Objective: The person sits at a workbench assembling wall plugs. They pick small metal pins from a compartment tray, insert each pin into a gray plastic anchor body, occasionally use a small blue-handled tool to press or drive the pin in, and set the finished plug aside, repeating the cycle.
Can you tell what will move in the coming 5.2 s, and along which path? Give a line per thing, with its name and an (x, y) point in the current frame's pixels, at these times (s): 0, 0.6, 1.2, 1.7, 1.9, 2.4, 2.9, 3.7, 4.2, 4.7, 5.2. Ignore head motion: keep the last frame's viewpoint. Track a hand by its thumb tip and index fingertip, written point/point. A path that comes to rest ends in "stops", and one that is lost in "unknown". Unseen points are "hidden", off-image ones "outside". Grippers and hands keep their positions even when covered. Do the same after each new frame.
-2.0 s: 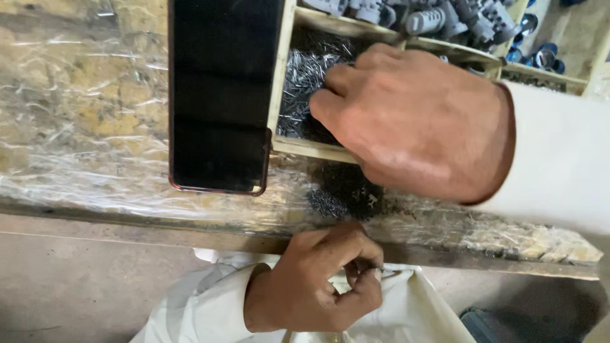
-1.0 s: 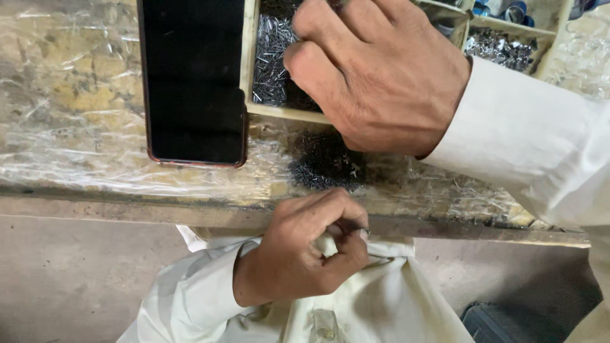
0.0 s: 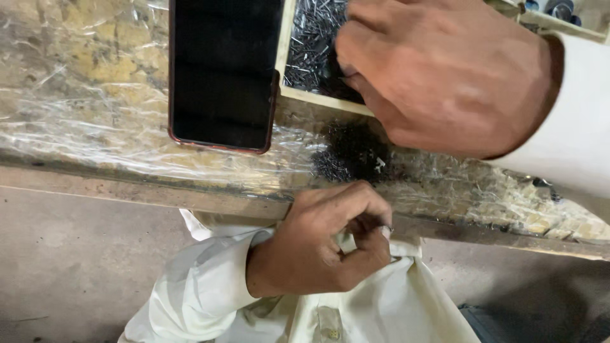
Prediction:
gray slotted cylinder body: hidden hidden hidden hidden hidden hidden hidden (389, 274) (382, 272) (385, 296) hidden
tiny metal plate with spring and pin: (389, 229) (368, 238) (398, 262) (394, 263) (393, 266) (376, 255) (371, 243) (380, 278) (361, 286) (378, 296) hidden
left hand: (379, 239)/(377, 230) (369, 238)/(377, 227) (383, 271)/(384, 266) (389, 271)/(384, 263) (383, 268)/(381, 259) (377, 262)/(371, 251) (365, 250)/(367, 236) (369, 288)/(375, 278) (349, 289)/(347, 282) (365, 315)/(353, 309) (429, 302)/(437, 275)
right hand: (375, 84)/(365, 68) (417, 157)/(413, 162) (412, 275)/(433, 272) (402, 268)/(418, 261) (406, 270)/(424, 262) (478, 180)/(489, 163) (403, 107)/(414, 85) (401, 280)/(407, 259) (376, 276)/(395, 254) (380, 297)/(397, 270) (405, 274)/(423, 263)

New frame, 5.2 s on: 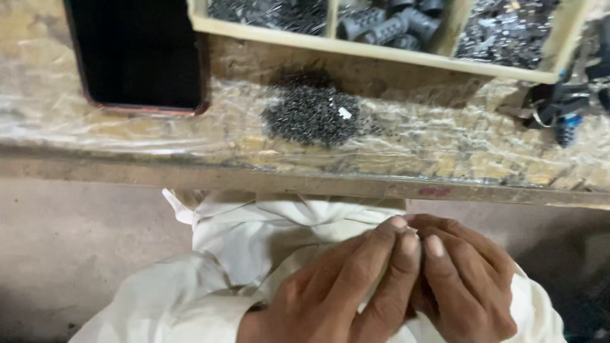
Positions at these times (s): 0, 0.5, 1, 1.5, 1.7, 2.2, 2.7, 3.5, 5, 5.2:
gray slotted cylinder body: hidden hidden hidden hidden (342, 191) (366, 242) (390, 291) (366, 211) hidden hidden
round blue cap: hidden hidden hidden outside (414, 201) (382, 228) (412, 304) (377, 211) hidden hidden
black keys on a ring with a blue-capped lock cylinder: (600, 69) (600, 69) (600, 69) (600, 69) (600, 69) (600, 69) (600, 69) (461, 170) hidden hidden
left hand: (411, 265)/(418, 234) (355, 239)/(358, 232) (360, 229)/(354, 222) (350, 218)/(355, 208) (344, 204)/(336, 204) (352, 235)/(349, 220) (419, 315)/(434, 278) (367, 220)/(383, 190) (368, 253)/(370, 167) (365, 240)/(366, 165)
right hand: (397, 239)/(414, 225) outside outside outside (438, 196)/(417, 161) (391, 239)/(403, 214) (367, 301)/(385, 283) (487, 209)/(487, 170) (514, 146)/(543, 102) (503, 84)/(501, 42)

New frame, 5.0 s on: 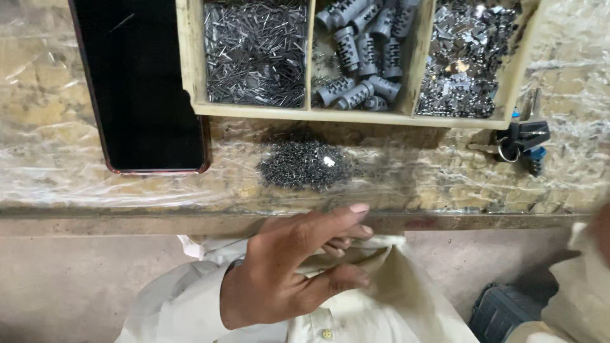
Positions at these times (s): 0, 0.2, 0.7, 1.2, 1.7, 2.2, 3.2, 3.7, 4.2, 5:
tiny metal plate with spring and pin: hidden hidden hidden hidden hidden hidden (356, 275) (385, 271) (368, 281) (368, 266)
left hand: (363, 289)/(358, 210) (360, 276)/(355, 208) (362, 287)/(356, 227) (362, 289)/(359, 236) (358, 280)/(351, 230) (370, 319)/(363, 275) (349, 277)/(350, 266) (364, 286)/(361, 277) (366, 284)/(361, 273) (320, 242)/(324, 235)
right hand: (490, 182)/(507, 146) (476, 124)/(468, 91) (501, 93)/(504, 77) (496, 89)/(502, 82) (487, 104)/(498, 94) (389, 257)/(389, 259) (404, 289)/(413, 292) (403, 275)/(403, 268) (377, 258)/(383, 248) (359, 170)/(358, 155)

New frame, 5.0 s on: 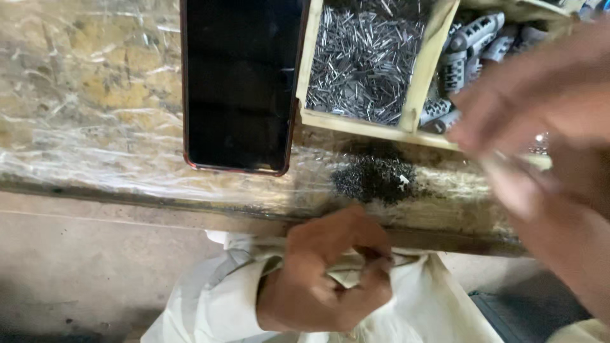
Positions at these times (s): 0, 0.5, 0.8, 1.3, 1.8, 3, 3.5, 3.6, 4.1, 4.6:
gray slotted cylinder body: hidden hidden hidden hidden hidden (427, 327) hidden hidden hidden (408, 260)
tiny metal plate with spring and pin: (419, 285) (418, 276) (425, 284) (421, 287) (401, 263) (432, 323) hidden hidden hidden hidden
left hand: (379, 258)/(385, 252) (397, 279)/(398, 274) (417, 291)/(419, 284) (403, 295)/(405, 281) (388, 270)/(394, 258) outside/(405, 340) (510, 308)/(523, 292) (518, 305)/(530, 269) (417, 287)/(417, 280) (404, 283)/(406, 278)
right hand: (424, 189)/(428, 175) (438, 285)/(465, 283) (424, 299)/(438, 306) (413, 283)/(438, 277) (502, 118)/(485, 91) (437, 326)/(423, 295) (433, 302)/(448, 276) (412, 305)/(415, 271) (572, 72)/(590, 29) (451, 273)/(443, 242)

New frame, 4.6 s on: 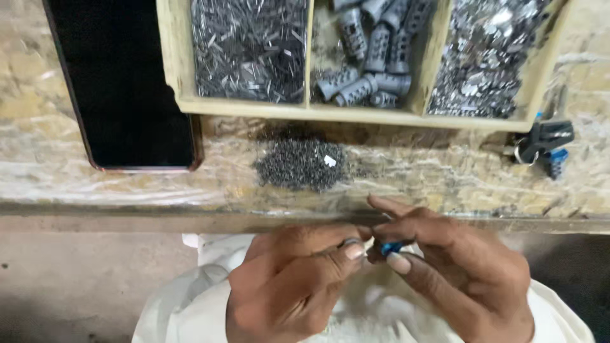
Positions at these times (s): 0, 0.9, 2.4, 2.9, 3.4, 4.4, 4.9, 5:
gray slotted cylinder body: (351, 245) (316, 245) (364, 299) (362, 285) (373, 283) (482, 148) stops
round blue cap: (392, 249) (384, 252) (398, 303) (432, 189) stops
tiny metal plate with spring and pin: hidden hidden hidden hidden hidden (353, 254) (348, 265) (350, 264)
left hand: (349, 269)/(345, 263) (335, 263)/(319, 259) (350, 308)/(335, 250) (348, 290)/(350, 251) (377, 295)/(348, 237) (351, 254)/(357, 214) (346, 256)/(319, 184) (336, 256)/(317, 186)
right hand: (400, 255)/(389, 223) (403, 249)/(397, 230) (408, 309)/(417, 273) (448, 196)/(464, 180) (356, 284)/(389, 250) (451, 233)/(486, 217) (351, 265)/(364, 266) (341, 258)/(354, 245)

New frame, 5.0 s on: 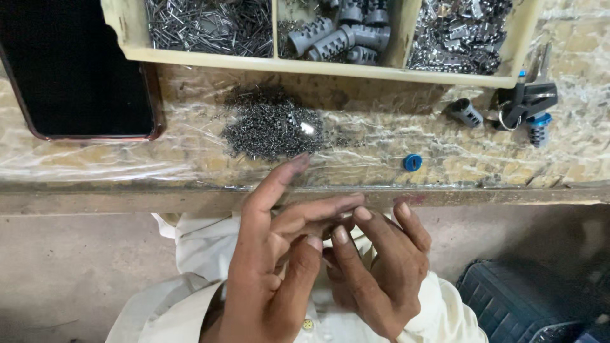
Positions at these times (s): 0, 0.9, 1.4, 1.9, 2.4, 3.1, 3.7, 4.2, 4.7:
gray slotted cylinder body: (466, 112) (466, 112) (466, 112) (466, 112) (367, 258) (366, 275) (347, 268) (342, 262) (338, 255)
round blue cap: (412, 163) (412, 163) (412, 163) (412, 163) (412, 163) (412, 163) (412, 163) (412, 163) (392, 258)
tiny metal plate with spring and pin: (332, 242) (350, 234) (351, 269) (347, 267) (357, 256) (345, 273) hidden hidden hidden
left hand: (316, 231)/(295, 161) (345, 331)/(299, 186) (333, 277)/(339, 268) (336, 266)/(342, 266) (339, 262)/(346, 254) (338, 298)/(322, 287) (346, 266)/(328, 258) (368, 342)/(382, 335) (328, 275)/(324, 273)
right hand: (324, 238)/(336, 223) (351, 238)/(363, 226) (356, 270)/(367, 259) (468, 144)/(493, 114) (367, 245)/(378, 225) (364, 268)/(374, 240) (362, 265)/(366, 248) (430, 184)/(447, 152) (404, 258)/(403, 234)

